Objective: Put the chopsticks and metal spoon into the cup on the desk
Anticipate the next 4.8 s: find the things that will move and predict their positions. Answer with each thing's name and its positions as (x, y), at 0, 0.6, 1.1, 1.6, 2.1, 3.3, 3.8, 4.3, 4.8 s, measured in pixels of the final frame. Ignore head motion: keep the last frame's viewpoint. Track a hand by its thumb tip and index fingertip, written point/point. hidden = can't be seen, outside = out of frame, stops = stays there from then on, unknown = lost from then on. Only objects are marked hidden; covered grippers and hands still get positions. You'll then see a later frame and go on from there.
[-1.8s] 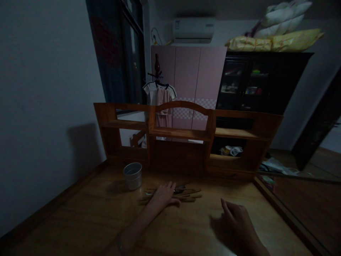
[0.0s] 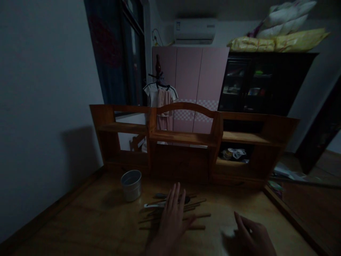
grey metal cup: (132, 185) (156, 189) (186, 193) (231, 200) (222, 197) stops

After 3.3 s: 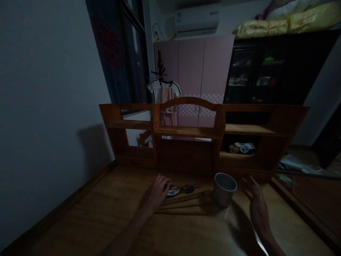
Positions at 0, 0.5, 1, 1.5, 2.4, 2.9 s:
left hand: (169, 184)/(171, 182) (172, 184)/(173, 183) (173, 184)/(174, 184) (173, 186)/(174, 187) (175, 190)/(176, 189) (175, 189)/(176, 189)

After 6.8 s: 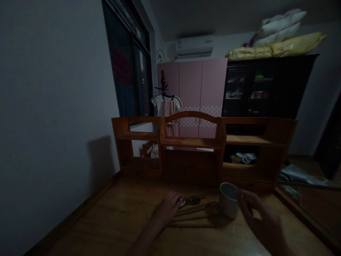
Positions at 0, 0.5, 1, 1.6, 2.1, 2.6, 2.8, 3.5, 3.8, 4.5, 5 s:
wooden chopstick: (191, 198) (191, 198) (180, 198) (178, 197) (176, 194) (177, 195) (179, 196) (179, 196) (179, 197) (177, 199) (177, 199)
left hand: (182, 202)/(183, 200) (181, 202)/(185, 201) (176, 197)/(181, 192) (170, 195)/(173, 194) (170, 194)/(172, 195) (169, 195)/(171, 195) (169, 196)/(171, 196) (175, 196)/(173, 200) (175, 195)/(173, 200) (173, 193)/(171, 200) (171, 190)/(168, 201)

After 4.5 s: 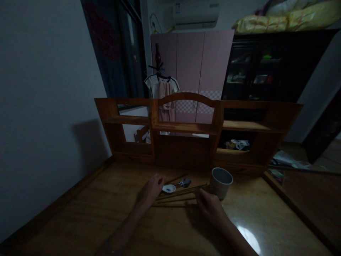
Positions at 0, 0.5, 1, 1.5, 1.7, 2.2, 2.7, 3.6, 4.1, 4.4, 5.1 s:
left hand: (165, 177)/(163, 183) (163, 175)/(160, 184) (165, 174)/(163, 178) (157, 191)/(157, 186) (153, 195)/(154, 189) (173, 216)/(177, 203) (180, 212)/(179, 201) (179, 210)/(177, 203) (181, 208)/(178, 203) (180, 209)/(179, 201) (180, 207)/(180, 199)
right hand: (198, 198)/(197, 199) (199, 197)/(199, 199) (201, 194)/(199, 194) (221, 210)/(220, 211) (224, 214)/(225, 215) (223, 218)/(224, 219) (225, 221)/(225, 221) (232, 211)/(226, 216) (236, 211)/(226, 216) stops

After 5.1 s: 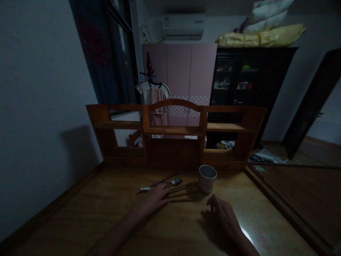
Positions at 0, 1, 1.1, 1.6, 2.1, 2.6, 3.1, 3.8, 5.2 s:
wooden chopstick: (168, 201) (168, 197) (168, 198) (168, 199) (167, 193) (177, 194) (180, 199) (181, 201) (158, 203)
wooden chopstick: (174, 196) (173, 194) (173, 194) (172, 192) (172, 189) (180, 184) (181, 200) (181, 201) (158, 203)
left hand: (169, 202)/(170, 195) (173, 198)/(174, 198) (173, 198)/(174, 198) (169, 200)/(170, 199) (165, 203)/(166, 200) (180, 196)/(182, 192) (182, 204)/(185, 201) (183, 208)/(187, 205) (154, 200)/(156, 202)
right hand: (215, 199)/(209, 207) (214, 199)/(209, 208) (214, 199)/(209, 207) (214, 200)/(209, 208) (214, 197)/(209, 204) (189, 187)/(186, 180) (184, 193)/(184, 193) (183, 197)/(185, 194) (192, 191)/(189, 189)

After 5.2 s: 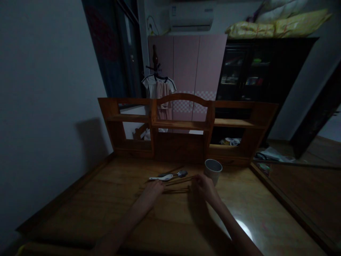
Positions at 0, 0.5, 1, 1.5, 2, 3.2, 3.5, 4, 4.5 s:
wooden chopstick: (165, 192) (164, 192) (164, 191) (163, 190) (175, 174) (157, 168) (160, 164) (164, 167) (157, 168)
wooden chopstick: (172, 184) (172, 184) (171, 184) (172, 182) (181, 181) (179, 181) (173, 192) stops
wooden chopstick: (182, 180) (182, 180) (182, 180) (182, 180) (182, 180) (182, 180) (182, 180) (182, 181) (189, 173)
right hand: (197, 182)/(195, 181) (193, 181)/(189, 180) (194, 182)/(190, 181) (192, 179)/(190, 177) (195, 159)/(195, 157) (198, 168)/(198, 170) (188, 185)/(190, 185) (196, 180)/(193, 181) (202, 160)/(201, 157)

